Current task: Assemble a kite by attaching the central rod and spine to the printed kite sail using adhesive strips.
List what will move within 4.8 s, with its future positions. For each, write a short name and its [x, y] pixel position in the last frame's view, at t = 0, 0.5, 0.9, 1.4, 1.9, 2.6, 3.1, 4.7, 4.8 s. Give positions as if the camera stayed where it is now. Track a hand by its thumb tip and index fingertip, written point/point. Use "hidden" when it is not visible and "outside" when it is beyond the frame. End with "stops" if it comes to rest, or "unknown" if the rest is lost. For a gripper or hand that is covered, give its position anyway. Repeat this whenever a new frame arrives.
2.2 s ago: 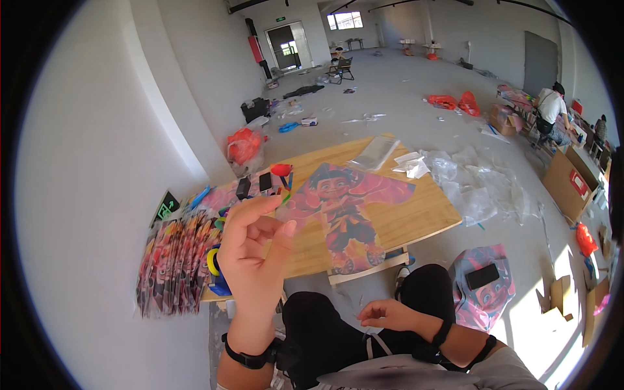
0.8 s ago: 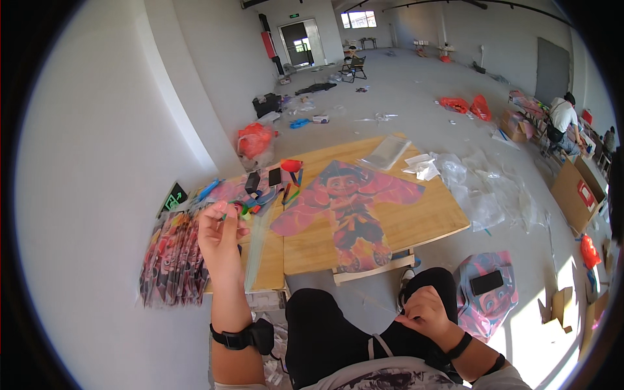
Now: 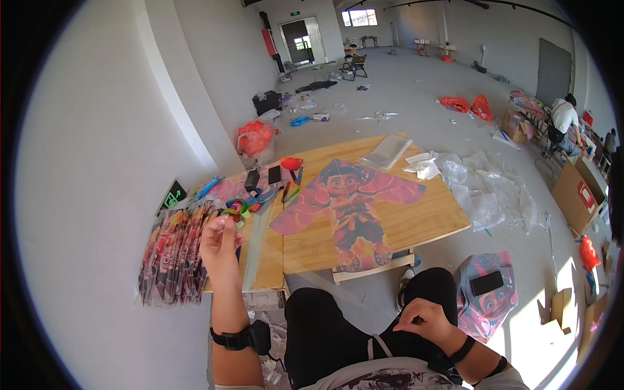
clear adhesive tape strip: [307, 273] [310, 275] [311, 276] [312, 277] [307, 271] [305, 266] [302, 271] [352, 183] [351, 183]
left hand: [229, 222]/[227, 219] [231, 227]/[229, 224] [229, 229]/[228, 227] [231, 229]/[229, 228] [222, 221]/[221, 218] [202, 217]/[199, 208] [199, 224]/[196, 216] [322, 115]/[319, 112] [324, 116]/[321, 113]
right hand: [396, 331]/[407, 322] [399, 323]/[413, 321] [402, 322]/[407, 321] [401, 326]/[403, 321] [408, 311]/[404, 306] [411, 305]/[410, 296] [409, 301]/[407, 292] [389, 274]/[388, 268] [387, 273]/[386, 266]

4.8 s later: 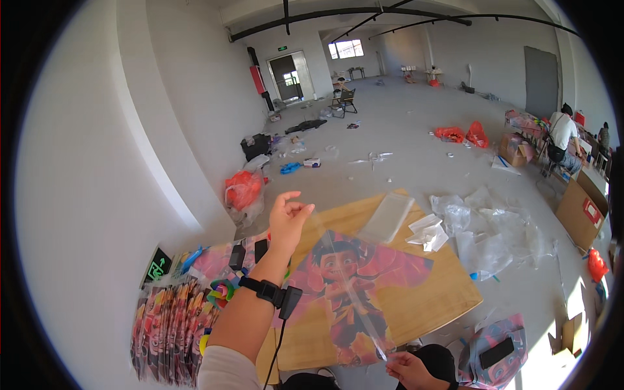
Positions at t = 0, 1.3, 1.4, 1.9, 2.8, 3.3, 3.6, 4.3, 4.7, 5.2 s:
clear adhesive tape strip: [347, 285] [339, 275] [340, 275] [339, 275] [338, 275] [339, 274] [339, 274] [340, 268] stops
left hand: [310, 205]/[306, 199] [321, 228]/[320, 228] [321, 228]/[320, 228] [322, 228]/[320, 229] [322, 228]/[317, 222] [324, 232]/[319, 223] [324, 232]/[318, 222] [330, 299]/[330, 295] [345, 306]/[342, 295] [352, 304]/[345, 291]
right hand: [390, 364]/[390, 358] [367, 322]/[356, 320] [368, 321]/[356, 318] [364, 321]/[353, 318] [365, 321]/[354, 317] [365, 320]/[353, 316] [365, 319]/[353, 316] [371, 310]/[362, 311] [382, 308]/[368, 311] [381, 308]/[368, 308]

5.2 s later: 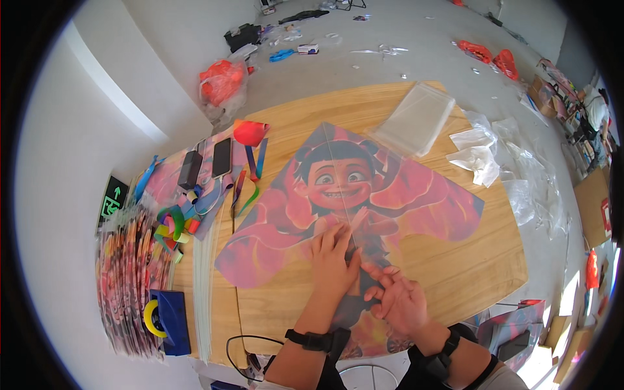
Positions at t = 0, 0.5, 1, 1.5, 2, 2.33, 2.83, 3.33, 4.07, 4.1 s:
left hand: [358, 251]/[350, 229] [355, 252]/[351, 241] [356, 253]/[354, 248] [354, 252]/[348, 226] [355, 252]/[349, 224] [353, 253]/[352, 242] stops
right hand: [408, 273]/[387, 270] [405, 277]/[381, 270] [402, 277]/[379, 272] [402, 279]/[378, 272] [402, 279]/[377, 271] stops

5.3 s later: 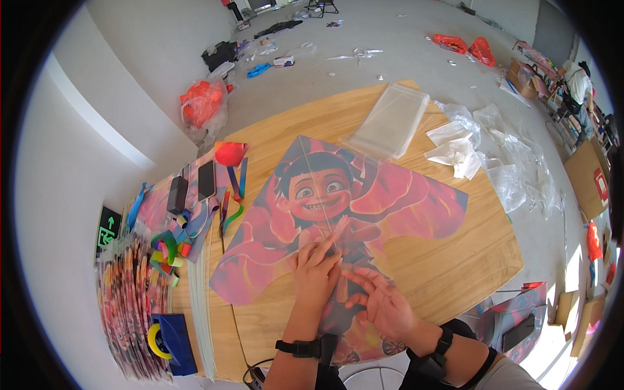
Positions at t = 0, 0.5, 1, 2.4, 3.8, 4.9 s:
left hand: [338, 263]/[338, 257] [339, 262]/[337, 259] [340, 261]/[334, 263] [332, 261]/[335, 247] [345, 263]/[338, 246] [358, 292]/[345, 262]
right hand: [385, 281]/[358, 270] [378, 283]/[352, 271] [379, 283]/[354, 271] [362, 298]/[352, 277] [365, 301]/[353, 275] [384, 286]/[374, 280]

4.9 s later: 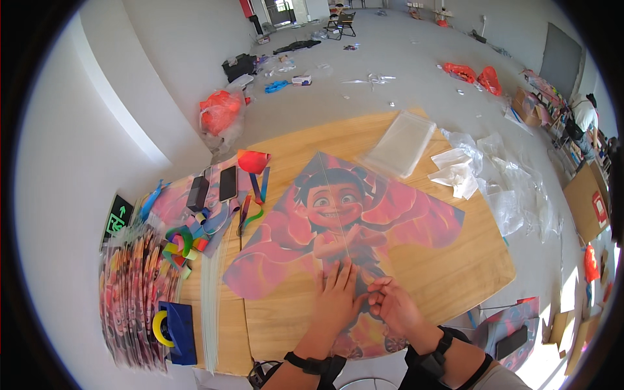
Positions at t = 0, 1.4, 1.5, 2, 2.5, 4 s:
left hand: [362, 294]/[353, 266] [384, 303]/[362, 273] [386, 302]/[363, 273] [386, 303]/[364, 275] [387, 304]/[366, 277] [370, 315]/[363, 286]
right hand: [387, 288]/[378, 282] [341, 234]/[344, 208] [340, 231]/[342, 204] [335, 191]/[334, 168] [326, 170]/[329, 155] [362, 276]/[359, 251]

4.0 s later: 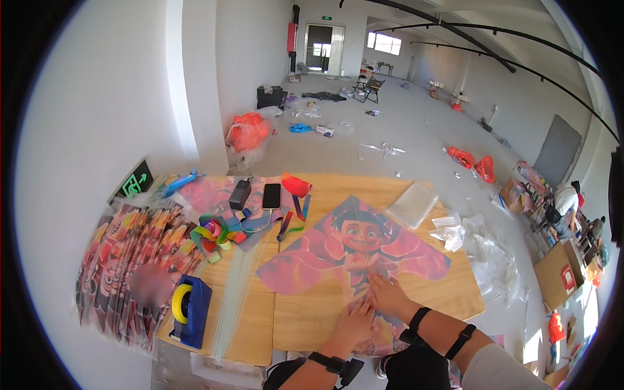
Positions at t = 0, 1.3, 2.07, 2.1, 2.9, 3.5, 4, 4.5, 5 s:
printed cartoon kite sail: [363, 261] [363, 261] [364, 262] [365, 263] [390, 249] [475, 383] [411, 306] [402, 296] [391, 347]
thin pale kite spine rod: [366, 246] hidden hidden hidden hidden hidden [443, 244] [410, 291] [418, 317]
left hand: [374, 328]/[370, 304] [323, 342]/[323, 342] [340, 318]/[340, 318] [340, 315]/[341, 314] [364, 227]/[366, 222] outside outside [494, 349]/[496, 249] [464, 315]/[449, 291]
right hand: [371, 295]/[371, 276] [410, 355]/[405, 351] [419, 353]/[414, 350] [419, 353]/[414, 350] [416, 353]/[410, 350] [463, 325]/[424, 334] [438, 333]/[427, 322] [428, 366]/[418, 360] [464, 344]/[481, 318]

